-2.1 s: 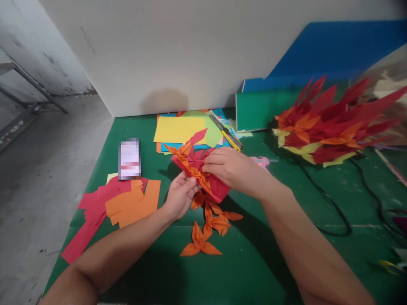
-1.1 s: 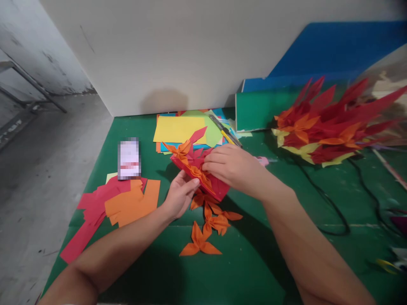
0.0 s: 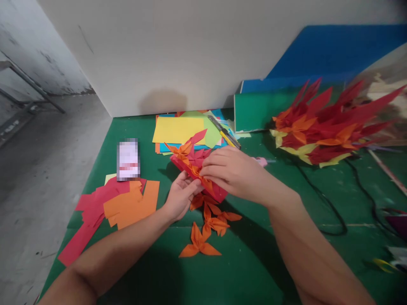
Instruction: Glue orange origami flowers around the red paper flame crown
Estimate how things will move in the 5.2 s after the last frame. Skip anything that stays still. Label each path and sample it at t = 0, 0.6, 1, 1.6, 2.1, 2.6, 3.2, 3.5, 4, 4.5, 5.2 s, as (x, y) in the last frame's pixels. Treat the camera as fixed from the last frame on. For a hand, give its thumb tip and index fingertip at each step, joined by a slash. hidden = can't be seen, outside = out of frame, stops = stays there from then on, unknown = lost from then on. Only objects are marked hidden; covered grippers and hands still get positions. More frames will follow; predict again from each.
right hand: (208, 174)/(202, 176) (205, 179)/(198, 176) (207, 178)/(199, 178) (213, 177)/(200, 178) (213, 169)/(209, 174) (212, 169)/(206, 172) (208, 175)/(197, 175) (207, 175)/(194, 173) (210, 173)/(195, 177) (216, 169)/(209, 173) (216, 167)/(209, 173)

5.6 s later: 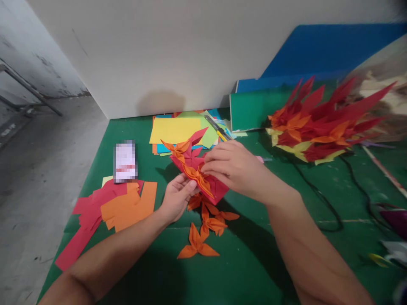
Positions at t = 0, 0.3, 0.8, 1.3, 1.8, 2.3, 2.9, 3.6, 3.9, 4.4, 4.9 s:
red paper flame crown: (199, 168) (199, 167) (198, 167) (198, 167) (198, 165) (192, 157) (187, 162) (191, 157) (192, 156) (189, 158) (189, 161)
orange origami flower: (196, 175) (195, 174) (194, 173) (193, 172) (193, 171) (179, 164) (169, 172) (167, 171) (177, 174) (178, 178) (185, 179)
left hand: (197, 180)/(195, 172) (196, 179)/(193, 172) (195, 179)/(193, 172) (196, 178)/(193, 171) (193, 176)/(189, 169) (181, 168)/(177, 165) (199, 181)/(194, 173) (198, 174)/(194, 172) (205, 184)/(197, 180) (205, 185)/(199, 179) (207, 189)/(204, 182)
right hand: (206, 167)/(202, 173) (207, 166)/(201, 172) (205, 166)/(201, 171) (205, 167)/(201, 170) (220, 157)/(206, 156) (216, 165)/(210, 157) (218, 156)/(201, 160) (258, 163)/(259, 163) (205, 175)/(193, 171) (196, 170)/(187, 172) (199, 165)/(192, 170)

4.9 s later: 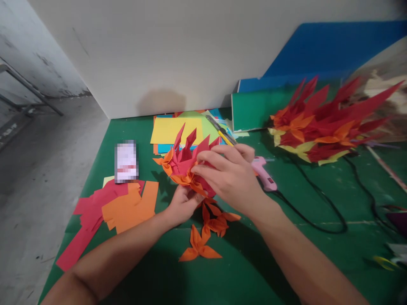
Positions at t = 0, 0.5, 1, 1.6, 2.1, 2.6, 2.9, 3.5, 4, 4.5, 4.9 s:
red paper flame crown: (191, 162) (190, 163) (191, 163) (200, 161) (195, 159) (202, 164) (202, 163) (207, 170) stops
orange origami flower: (187, 180) (187, 179) (189, 179) (174, 166) (168, 165) (169, 165) (174, 165) (174, 169) (181, 155) (181, 159) (180, 160)
pink hot glue gun: (259, 167) (259, 167) (259, 167) (259, 167) (258, 167) (281, 150) (264, 163) (287, 167) (260, 166) (255, 166) (267, 162)
left hand: (210, 191)/(206, 183) (208, 191)/(204, 180) (211, 192)/(201, 175) (195, 174)/(185, 170) (194, 171)/(186, 173) (194, 174)/(186, 178) (204, 179)/(193, 177) (206, 182)/(200, 184) (207, 173)/(198, 176) (209, 176)/(199, 180) (209, 177)/(197, 182)
right hand: (201, 166)/(195, 171) (200, 167)/(194, 170) (203, 163)/(193, 169) (259, 167)/(274, 165) (268, 170)/(260, 172) (268, 169)/(278, 163) (243, 174)/(259, 175) (253, 171)/(274, 182) (246, 171)/(264, 182) (252, 170)/(260, 180) (262, 170)/(271, 184)

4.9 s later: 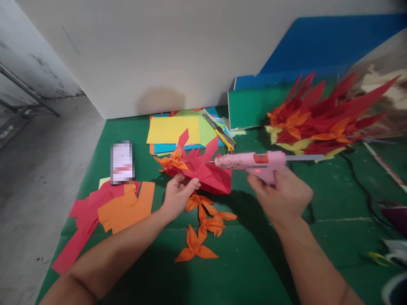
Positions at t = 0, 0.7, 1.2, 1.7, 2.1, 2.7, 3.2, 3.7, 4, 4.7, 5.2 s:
red paper flame crown: (200, 170) (199, 170) (200, 170) (201, 170) (195, 165) stops
orange origami flower: (174, 161) (173, 161) (173, 162) (174, 162) (165, 157) stops
pink hot glue gun: (259, 162) (256, 166) (276, 164) (258, 163) (271, 149) (249, 163) (250, 166) stops
left hand: (202, 178)/(191, 182) (202, 178)/(192, 182) (203, 179)/(195, 182) (203, 179)/(195, 182) (192, 172)/(184, 177) stops
right hand: (256, 169)/(265, 183) (256, 169)/(270, 185) (250, 169)/(267, 175) (248, 172)/(264, 175) (269, 159)/(271, 161) (248, 165)/(255, 166) (204, 203)/(200, 205) (205, 205)/(201, 207) (208, 203)/(201, 205) stops

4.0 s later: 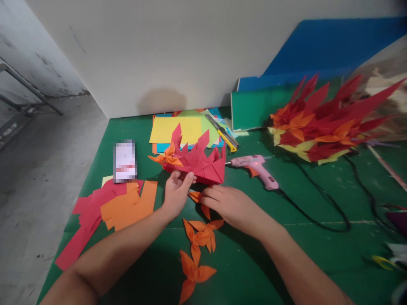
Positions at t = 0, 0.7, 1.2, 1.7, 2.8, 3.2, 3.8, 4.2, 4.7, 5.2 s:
red paper flame crown: (196, 163) (197, 163) (197, 164) (197, 163) (196, 161) (198, 164) (200, 167) (201, 170) stops
orange origami flower: (167, 156) (167, 157) (167, 157) (167, 161) (169, 165) (169, 165) (172, 165) (174, 165) (176, 164) (176, 162)
orange origami flower: (202, 201) (204, 199) (204, 201) (206, 208) (198, 169) (200, 174) (201, 178) (203, 180) stops
left hand: (194, 172)/(186, 176) (194, 171)/(187, 174) (195, 172)/(187, 174) (199, 175)/(191, 175) (207, 182)/(193, 183) (202, 179)/(193, 183) (204, 183)/(198, 182) (207, 185)/(201, 182) (208, 187)/(200, 184) (206, 188)/(201, 179)
right hand: (211, 202)/(204, 204) (213, 202)/(208, 203) (212, 202)/(206, 204) (213, 208)/(210, 211) (200, 172)/(198, 174) (210, 166)/(204, 169) (206, 176)/(200, 175) (207, 177)/(200, 177) (210, 175)/(204, 176) (211, 174)/(205, 176)

